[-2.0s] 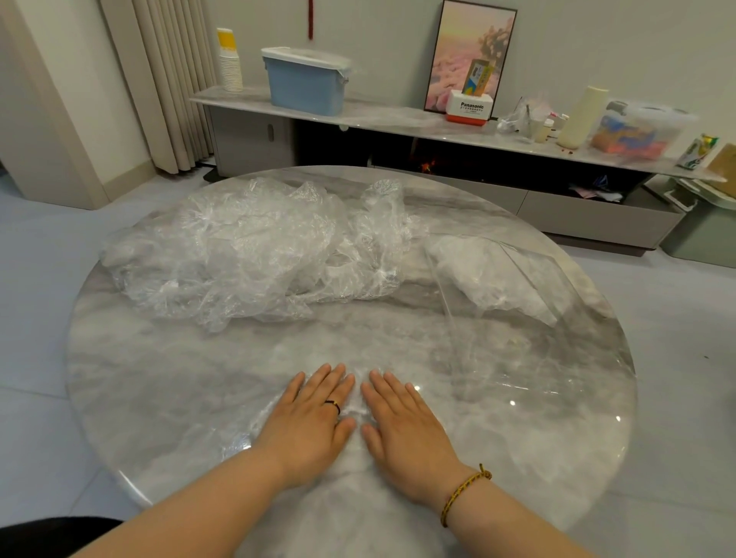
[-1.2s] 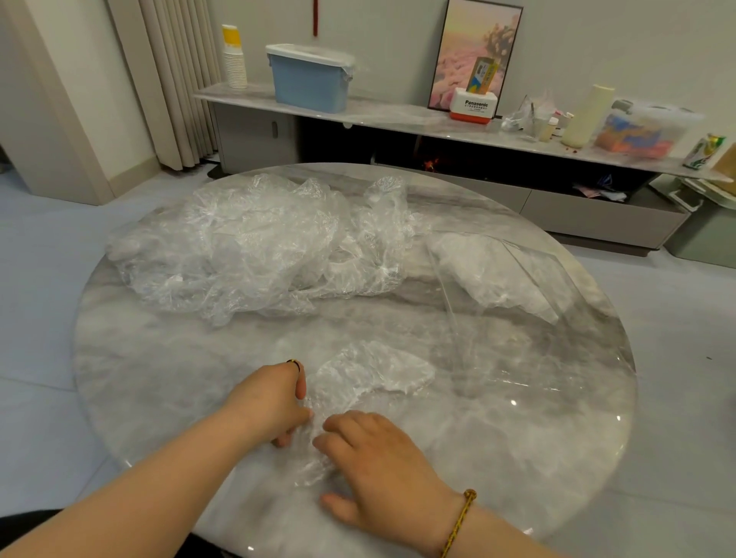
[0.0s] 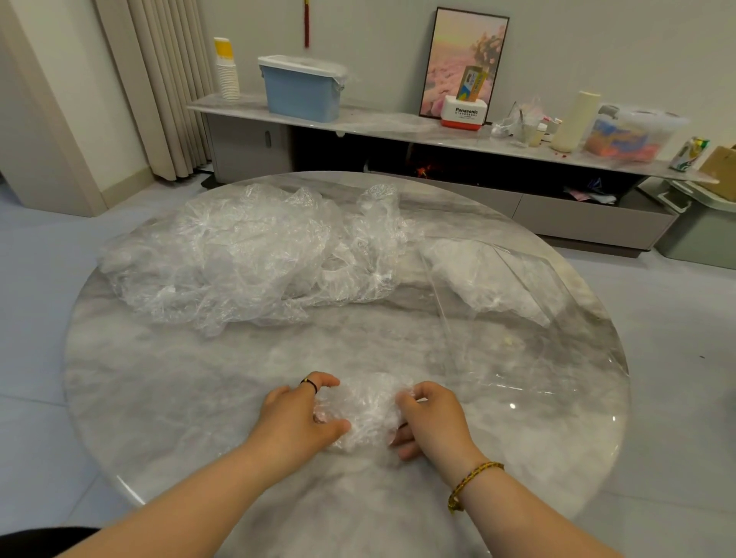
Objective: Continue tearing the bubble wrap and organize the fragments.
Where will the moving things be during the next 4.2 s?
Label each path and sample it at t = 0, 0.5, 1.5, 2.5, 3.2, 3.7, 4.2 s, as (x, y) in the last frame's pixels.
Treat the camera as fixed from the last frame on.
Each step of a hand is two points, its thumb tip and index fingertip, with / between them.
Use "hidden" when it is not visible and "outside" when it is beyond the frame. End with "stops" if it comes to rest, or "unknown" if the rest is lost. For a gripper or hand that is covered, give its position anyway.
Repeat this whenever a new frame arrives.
clear elastic plastic cover: (363, 412) (358, 413) (358, 399) (590, 325) (475, 357) (515, 305) hidden
transparent packaging bag: (500, 311) (500, 311) (500, 311) (500, 311) (497, 315) (466, 323) (487, 318)
left hand: (351, 411)/(340, 369) (351, 394)/(346, 407) (340, 392)/(331, 372) (490, 335)/(478, 324) (422, 342)/(454, 276) (403, 369)/(435, 300) (420, 371)/(459, 307)
right hand: (399, 393)/(401, 401) (363, 389)/(357, 389) (375, 371)/(387, 347) (590, 343)/(599, 332) (504, 349)/(471, 328) (496, 297)/(499, 296) (519, 290)/(507, 282)

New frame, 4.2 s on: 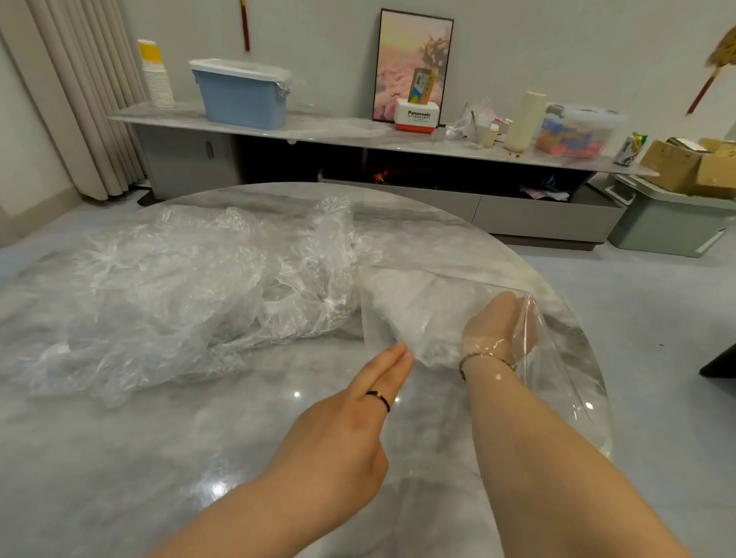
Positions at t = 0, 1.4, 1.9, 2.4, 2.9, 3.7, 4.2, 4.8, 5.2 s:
clear elastic plastic cover: hidden hidden hidden (283, 304) (288, 283) (268, 478) (274, 472) (282, 496) (300, 484)
transparent packaging bag: (454, 345) (487, 340) stops
left hand: (376, 435)/(415, 359) (427, 415)/(434, 359) (249, 417)/(256, 370) (151, 488)/(205, 381) (151, 493)/(204, 373) (212, 555)/(240, 528) (204, 474)/(197, 508) (250, 455)/(248, 446) (286, 504)/(275, 485)
right hand: (486, 309)/(473, 302) (468, 334)/(483, 308) (361, 370)/(376, 400) (304, 328)/(284, 300) (325, 233)/(326, 237) outside (340, 470)/(335, 488) (347, 446)/(344, 444) (320, 491)/(310, 448)

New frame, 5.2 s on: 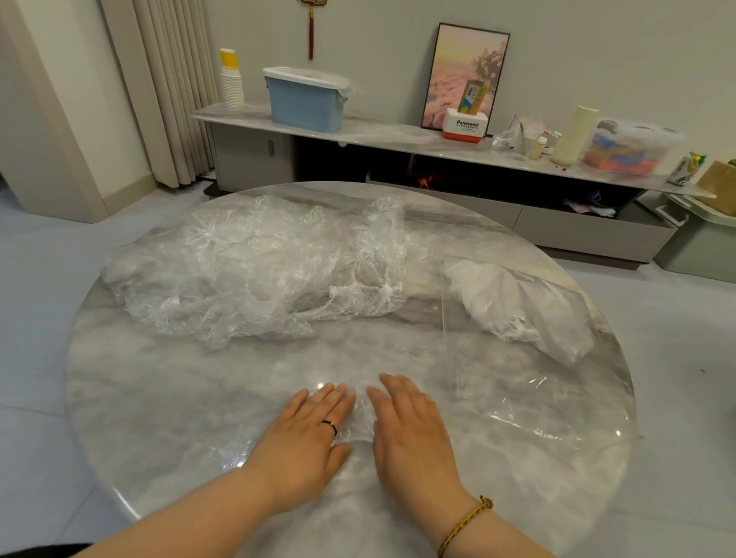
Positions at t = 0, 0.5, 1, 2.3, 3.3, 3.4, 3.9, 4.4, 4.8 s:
clear elastic plastic cover: (359, 423) (355, 426) (340, 427) (331, 426) (340, 411) (340, 411) (338, 366) (437, 351) (529, 358)
left hand: (348, 436)/(333, 428) (368, 431)/(340, 413) (316, 401)/(318, 396) (328, 403)/(322, 371) (351, 398)/(341, 354) (341, 400)/(331, 345) (338, 370)/(337, 363) (379, 359)/(388, 363) (468, 373)/(464, 344)
right hand: (377, 427)/(370, 395) (367, 412)/(364, 432) (309, 521)/(300, 510) (338, 420)/(334, 410) (336, 406)/(339, 389) (336, 410)/(346, 362) (359, 393)/(379, 365) (451, 363)/(454, 365) (534, 379)/(536, 373)

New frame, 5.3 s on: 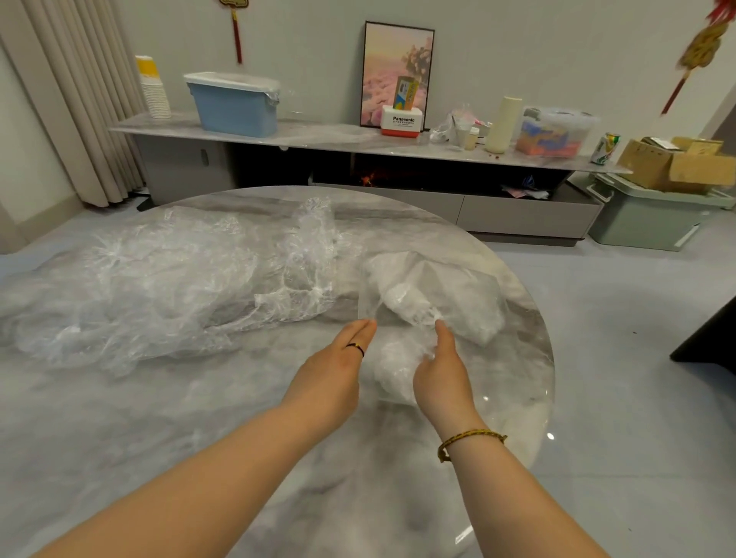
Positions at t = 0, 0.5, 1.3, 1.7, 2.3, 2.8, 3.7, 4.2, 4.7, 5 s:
clear elastic plastic cover: (398, 362) (363, 313) hidden hidden hidden hidden hidden hidden hidden hidden
clear elastic plastic cover: hidden hidden hidden hidden hidden (259, 296) (266, 305) (267, 268) (254, 393) (227, 408)
transparent packaging bag: (435, 320) (416, 328) (385, 317) (380, 317) (398, 309) (407, 308) stops
left hand: (345, 359)/(370, 302) (320, 386)/(346, 356) (299, 378)/(326, 318) (296, 383)/(322, 354) (325, 368)/(346, 328) (294, 375)/(305, 338) (214, 417)/(203, 370) (214, 402)/(196, 336) (201, 373)/(213, 378) (192, 361)/(219, 354)
right hand: (428, 355)/(436, 310) (376, 310)/(365, 315) (343, 276)/(344, 274) (316, 300)/(310, 271) (357, 292)/(358, 258) (335, 310)/(328, 317) (282, 311)/(272, 310) (300, 222)/(287, 226) (298, 359)/(288, 358) (289, 362)/(274, 378)

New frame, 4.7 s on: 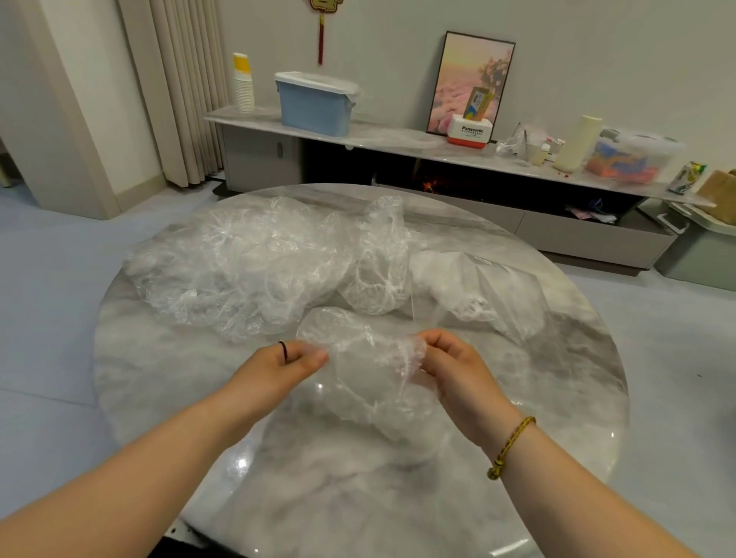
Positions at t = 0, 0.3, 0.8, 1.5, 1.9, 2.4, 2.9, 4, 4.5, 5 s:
clear elastic plastic cover: (368, 370) (344, 380) (348, 385) (329, 410) (318, 413) (332, 410) (330, 415) (340, 383) (326, 400) (339, 411)
left hand: (324, 346)/(332, 352) (318, 334)/(341, 332) (287, 374)/(277, 377) (327, 431)/(312, 358) (318, 439)/(310, 358) (320, 459)/(313, 355) (311, 388)/(314, 357) (283, 395)/(293, 398) (275, 368)/(264, 358) (323, 438)/(319, 414)
right hand: (405, 347)/(402, 344) (403, 348)/(382, 361) (417, 387)/(419, 389) (386, 384)/(389, 399) (338, 375)/(353, 389) (404, 373)/(402, 373) (380, 425)/(369, 417) (397, 405)/(400, 409) (387, 388)/(386, 385) (357, 408)/(337, 400)

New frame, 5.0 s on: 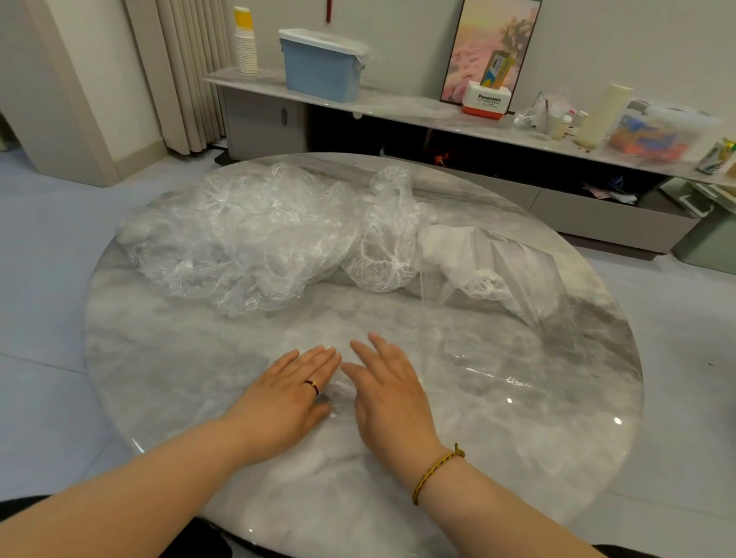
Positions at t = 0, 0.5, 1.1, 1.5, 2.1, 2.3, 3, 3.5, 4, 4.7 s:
clear elastic plastic cover: (339, 391) (339, 395) (327, 409) (334, 407) (342, 381) (344, 385) (360, 382) (350, 379) (346, 382) (355, 337)
left hand: (322, 418)/(318, 393) (328, 427)/(343, 350) (306, 383)/(315, 380) (324, 394)/(339, 386) (315, 456)/(324, 394) (335, 390)/(300, 402) (357, 365)/(340, 383) (352, 387)/(356, 328) (366, 373)/(352, 327) (360, 336)/(360, 321)
right hand: (358, 390)/(338, 380) (352, 409)/(337, 348) (371, 399)/(373, 410) (355, 470)/(331, 449) (364, 379)/(366, 397) (371, 363)/(356, 380) (374, 363)/(374, 350) (351, 355)/(351, 329) (355, 361)/(353, 327) (360, 368)/(372, 343)

